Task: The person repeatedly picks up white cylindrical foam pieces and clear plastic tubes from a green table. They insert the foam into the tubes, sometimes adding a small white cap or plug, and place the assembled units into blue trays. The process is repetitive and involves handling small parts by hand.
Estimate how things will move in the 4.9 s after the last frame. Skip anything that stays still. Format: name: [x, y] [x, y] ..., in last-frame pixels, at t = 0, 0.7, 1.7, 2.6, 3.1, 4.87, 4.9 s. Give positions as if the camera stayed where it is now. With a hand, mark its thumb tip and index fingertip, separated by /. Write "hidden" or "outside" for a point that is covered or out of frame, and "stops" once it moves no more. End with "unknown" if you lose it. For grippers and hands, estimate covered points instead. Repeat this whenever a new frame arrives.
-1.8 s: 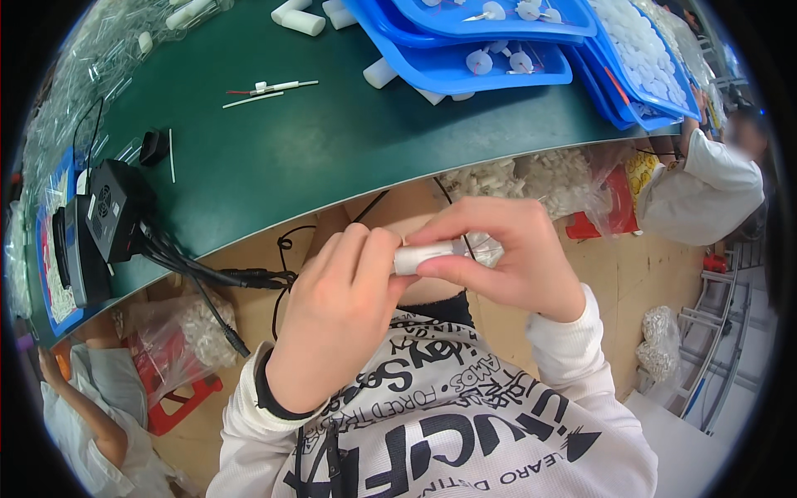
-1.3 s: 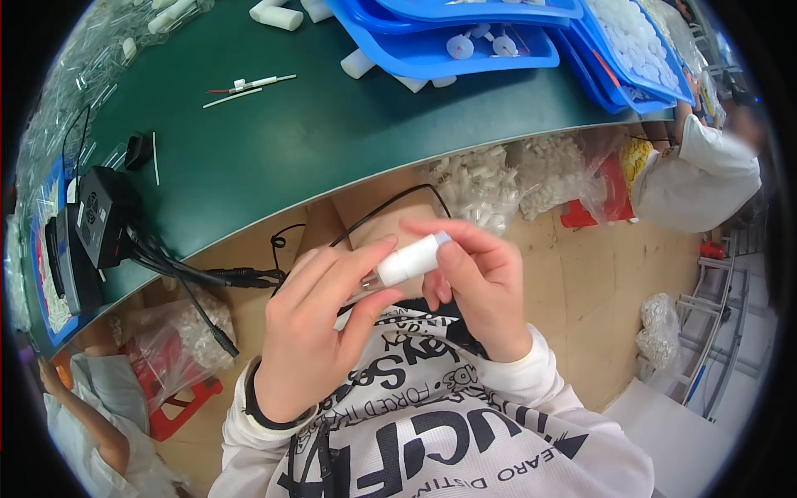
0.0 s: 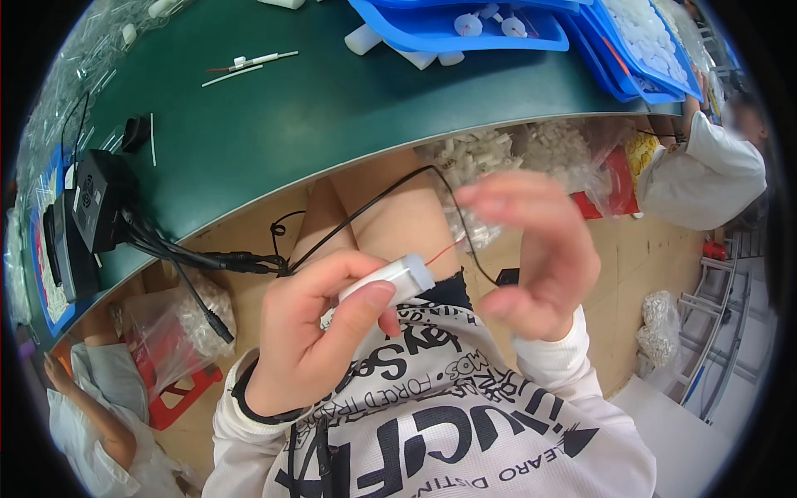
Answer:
white foam cylinder in clear tube with wired cap: [389, 283] [387, 261] [369, 215] [385, 223] [378, 217] hidden hidden
left hand: [386, 301]/[393, 278] [398, 282]/[410, 274] [344, 204]/[379, 206] [355, 210]/[394, 197] [389, 232]/[371, 199] outside [289, 3]/outside
right hand: [459, 286]/[474, 207] [413, 272]/[411, 230] [360, 234]/[347, 242] [368, 241]/[385, 243] [469, 201]/[462, 191] [527, 207]/[528, 205] [525, 211]/[524, 209]

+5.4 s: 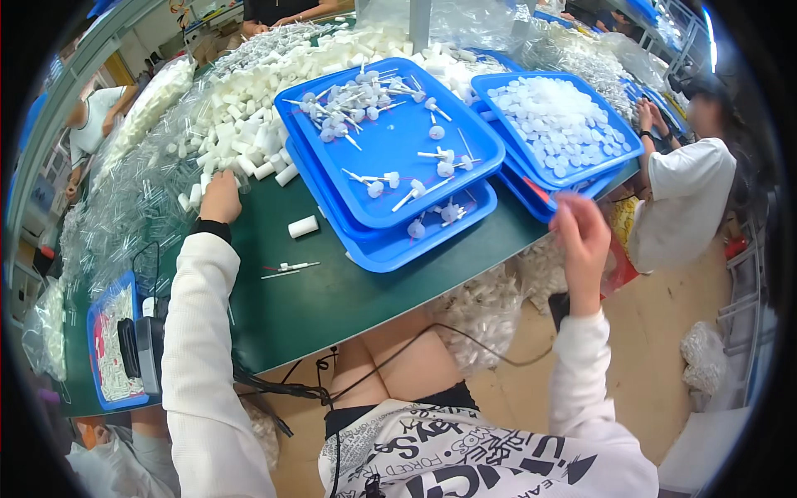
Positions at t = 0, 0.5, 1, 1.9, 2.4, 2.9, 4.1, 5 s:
white foam cylinder with clear tube: hidden [227, 178] [317, 349] [350, 342] [382, 357] [382, 373] [411, 358] [400, 357]
round cap with white stem and red wire: [432, 106] hidden hidden [428, 310] [434, 321] [416, 368] hidden [423, 349]
left hand: [228, 197]/[228, 179] [235, 188]/[235, 178] [324, 359]/[338, 341] [346, 360]/[343, 322] [387, 374]/[376, 351] [391, 378]/[378, 361] [387, 383]/[380, 351] [394, 377]/[382, 351]
right hand: [560, 210]/[557, 200] [436, 100]/[437, 95] [378, 110]/[369, 99] [440, 325]/[430, 275] [440, 339]/[435, 305] [425, 377]/[413, 363] [425, 360]/[427, 353] [426, 360]/[422, 337]

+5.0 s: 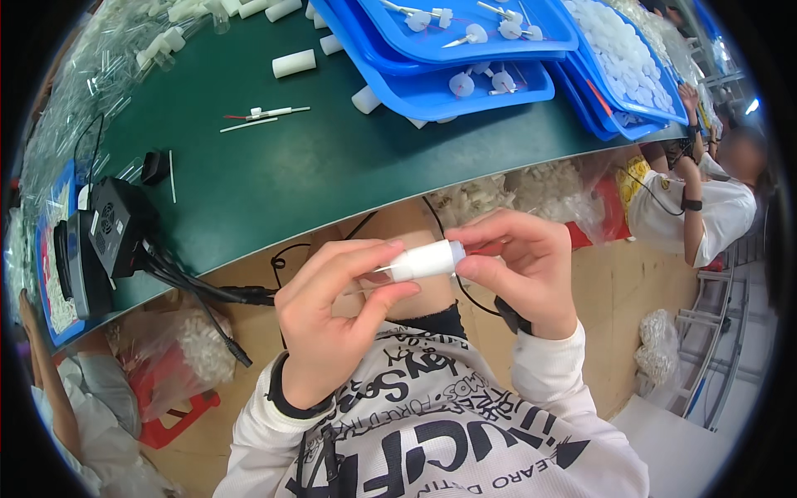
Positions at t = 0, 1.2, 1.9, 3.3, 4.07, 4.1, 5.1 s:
white foam cylinder with clear tube: [420, 261] [396, 284] [367, 268] [357, 263] stops
round cap with white stem and red wire: [457, 253] [425, 270] [360, 244] [352, 248] [346, 250] stops
left hand: [402, 290]/[393, 248] [400, 301]/[394, 262] [368, 271]/[371, 246] [334, 251]/[355, 248] [326, 258]/[347, 253] [326, 259]/[346, 254] [332, 263]/[341, 252]
right hand: [461, 270]/[458, 234] [433, 292]/[425, 253] [419, 231]/[418, 213] [352, 279]/[332, 293] [351, 275]/[332, 312] [353, 274]/[333, 313] [350, 278]/[333, 274]

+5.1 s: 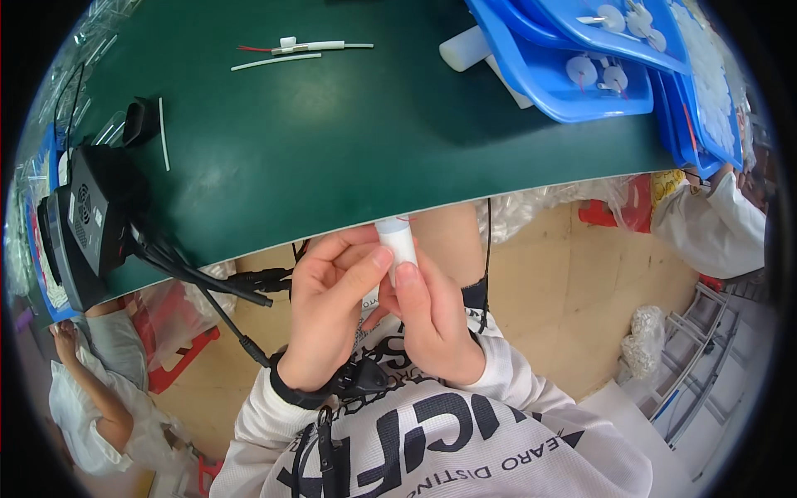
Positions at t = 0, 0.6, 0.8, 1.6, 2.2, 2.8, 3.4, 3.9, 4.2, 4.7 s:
white foam cylinder with clear tube: [400, 249] [396, 255] [395, 253] [410, 241] [410, 267] [410, 252] [393, 245] [390, 244] [392, 235] [449, 361]
round cap with white stem and red wire: [392, 225] [392, 235] [390, 228] [398, 215] [401, 247] [403, 240] [391, 230] [391, 230] [390, 217] [474, 361]
left hand: [378, 249]/[385, 230] [380, 255]/[382, 247] [381, 246]/[385, 248] [380, 238]/[401, 224] [381, 262]/[397, 247] [392, 253]/[400, 249] [381, 250]/[378, 221] [375, 247]/[375, 222] [381, 248]/[380, 218] [440, 364]/[440, 354]
right hand: [397, 268]/[372, 254] [407, 272]/[376, 311] [407, 267]/[383, 317] [399, 259]/[392, 243] [389, 285]/[381, 253] [423, 256]/[395, 307] [404, 262]/[353, 269] [396, 258]/[349, 254] [388, 261]/[359, 244] [465, 363]/[466, 342]

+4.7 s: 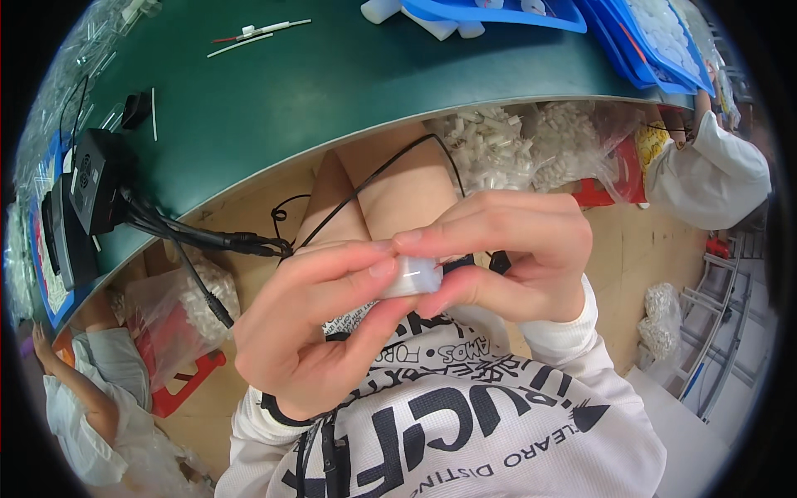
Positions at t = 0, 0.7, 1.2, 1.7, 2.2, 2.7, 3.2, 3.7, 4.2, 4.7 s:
white foam cylinder with clear tube: [403, 278] [412, 294] [408, 292] [389, 276] [389, 269] [388, 259] [392, 257] [399, 258] [393, 257] [392, 232]
round cap with white stem and red wire: [432, 275] [440, 290] [435, 286] [427, 266] [428, 257] [419, 254] [423, 252] [425, 253] [421, 244] [420, 225]
left hand: [402, 294]/[385, 260] [415, 325]/[402, 290] [400, 316]/[396, 283] [394, 303]/[389, 259] [395, 290]/[391, 248] [387, 278]/[386, 243] [401, 269]/[396, 246] [400, 266]/[396, 246] [388, 254]/[391, 238] [395, 245]/[380, 202]
right hand: [426, 286]/[410, 240] [458, 305]/[443, 267] [465, 291]/[440, 255] [462, 277]/[415, 242] [437, 274]/[438, 243] [436, 277]/[430, 247] [432, 272]/[436, 245] [442, 269]/[435, 240] [445, 267]/[425, 229] [424, 255]/[428, 207]

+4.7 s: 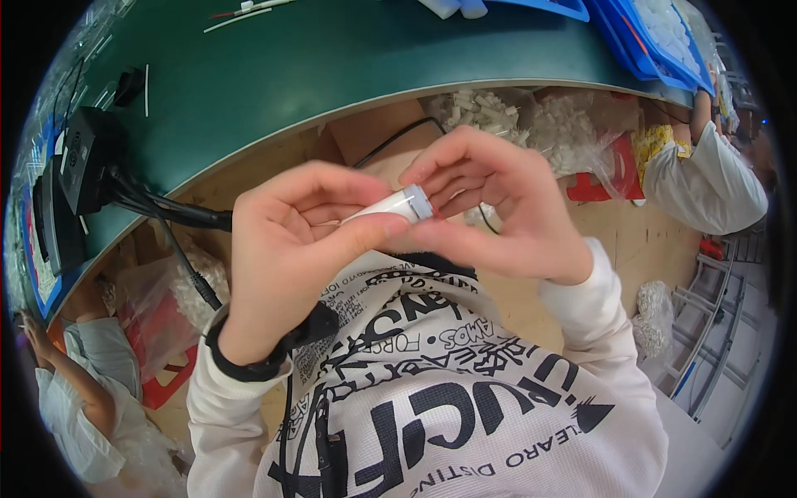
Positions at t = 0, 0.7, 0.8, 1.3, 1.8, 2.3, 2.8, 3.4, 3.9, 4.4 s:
white foam cylinder with clear tube: [389, 209] [406, 218] [406, 220] hidden hidden hidden hidden hidden hidden hidden
round cap with white stem and red wire: [418, 202] [441, 219] [440, 220] hidden hidden hidden hidden hidden hidden hidden
white foam cylinder with clear tube: hidden hidden hidden hidden hidden hidden hidden [244, 144] [332, 94] [349, 93]
left hand: [392, 223]/[376, 178] [393, 237]/[377, 215] [395, 236]/[380, 215] [282, 399]/[258, 302] outside/[123, 10] outside unknown
right hand: [423, 234]/[428, 183] [434, 239]/[427, 203] [435, 238]/[429, 205] [499, 124]/[501, 118] [502, 147]/[506, 137] [536, 187]/[535, 178] unknown

